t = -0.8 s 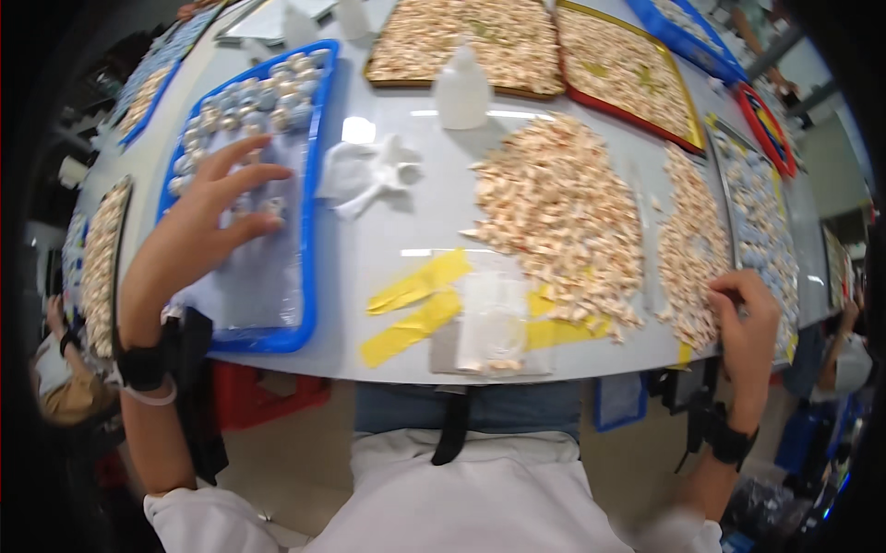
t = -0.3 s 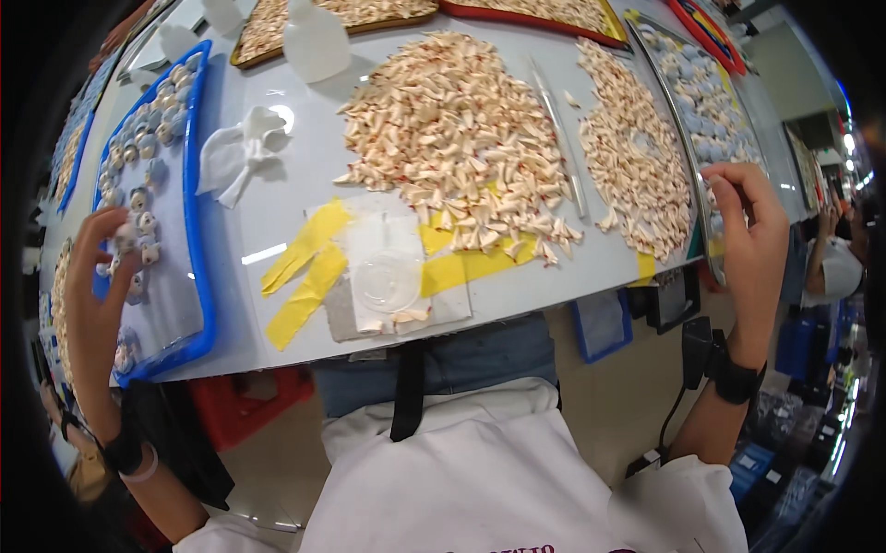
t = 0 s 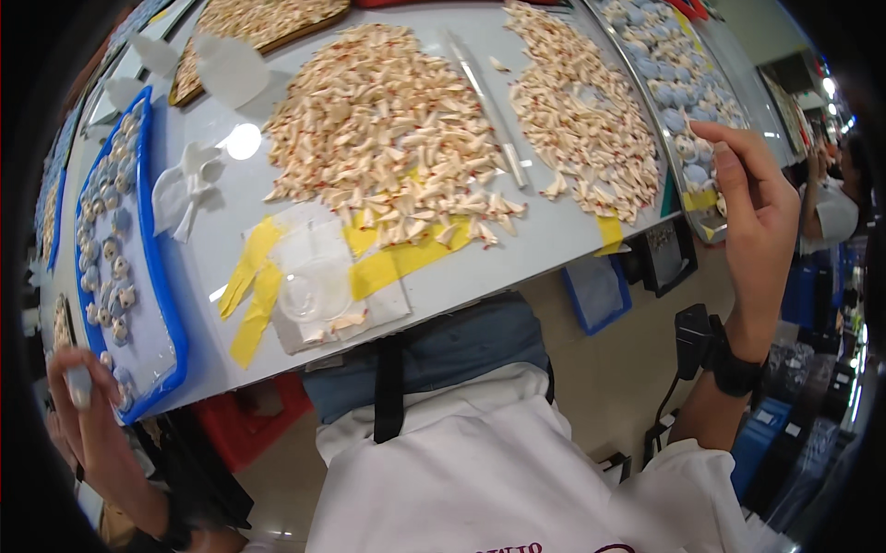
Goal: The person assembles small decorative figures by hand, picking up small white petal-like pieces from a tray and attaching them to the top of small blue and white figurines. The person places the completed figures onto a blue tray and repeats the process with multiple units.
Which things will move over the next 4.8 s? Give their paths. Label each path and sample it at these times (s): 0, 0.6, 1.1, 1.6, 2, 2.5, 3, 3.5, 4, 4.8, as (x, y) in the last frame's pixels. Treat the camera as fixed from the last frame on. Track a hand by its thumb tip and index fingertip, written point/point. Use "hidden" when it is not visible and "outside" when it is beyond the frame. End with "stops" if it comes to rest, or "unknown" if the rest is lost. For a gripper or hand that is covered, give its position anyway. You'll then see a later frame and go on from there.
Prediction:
blue and white figurine head: (79, 387) (246, 430) (260, 426) (247, 407) (266, 406) (323, 412) (324, 407) (287, 379) (285, 380) (273, 394)
small white petal-like piece: (689, 127) (729, 242) (475, 224) (318, 288) (292, 289) (317, 422) (325, 403) (296, 386) (290, 389) (259, 393)
small white petal-like piece: hidden hidden hidden hidden hidden hidden hidden hidden (442, 147) (424, 186)
left hand: (88, 384)/(82, 355) (272, 459)/(223, 417) (281, 454)/(252, 400) (259, 433)/(248, 376) (284, 449)/(256, 369) (352, 428)/(300, 387) (352, 403)/(293, 376) (330, 399)/(265, 355) (327, 399)/(260, 354) (322, 449)/(258, 357)
right hand: (721, 148)/(706, 132) (731, 247)/(734, 227) (483, 220)/(492, 183) (340, 266)/(308, 264) (311, 273)/(282, 271) (334, 422)/(315, 420) (351, 382)/(310, 387) (436, 185)/(428, 174) (473, 141)/(463, 125) (457, 180)/(445, 161)

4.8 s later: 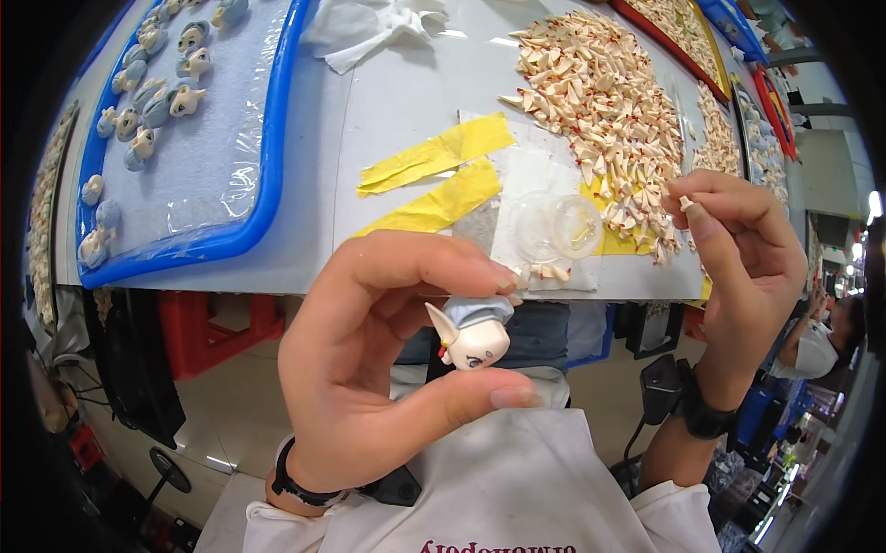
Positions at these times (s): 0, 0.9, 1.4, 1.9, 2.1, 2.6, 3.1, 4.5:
blue and white figurine head: (476, 332) (445, 336) (460, 303) (457, 328) (473, 333) (491, 336) (489, 336) (757, 299)
small white petal-like piece: (442, 325) (409, 328) hidden hidden hidden hidden hidden hidden
small white petal-like piece: (685, 203) (682, 213) (600, 222) (596, 230) (592, 232) (602, 231) (618, 225) hidden
left hand: (539, 419)/(469, 273) (514, 429)/(442, 283) (509, 435)/(468, 340) (491, 404)/(460, 302) (511, 398)/(477, 285) (526, 409)/(466, 278) (551, 420)/(470, 266) (445, 376)/(448, 361)
right hand: (704, 215)/(705, 198) (683, 223)/(701, 199) (612, 236)/(636, 215) (616, 239)/(639, 223) (628, 229)/(643, 221) (651, 242)/(674, 220) (632, 227)/(654, 211) (755, 306)/(760, 285)

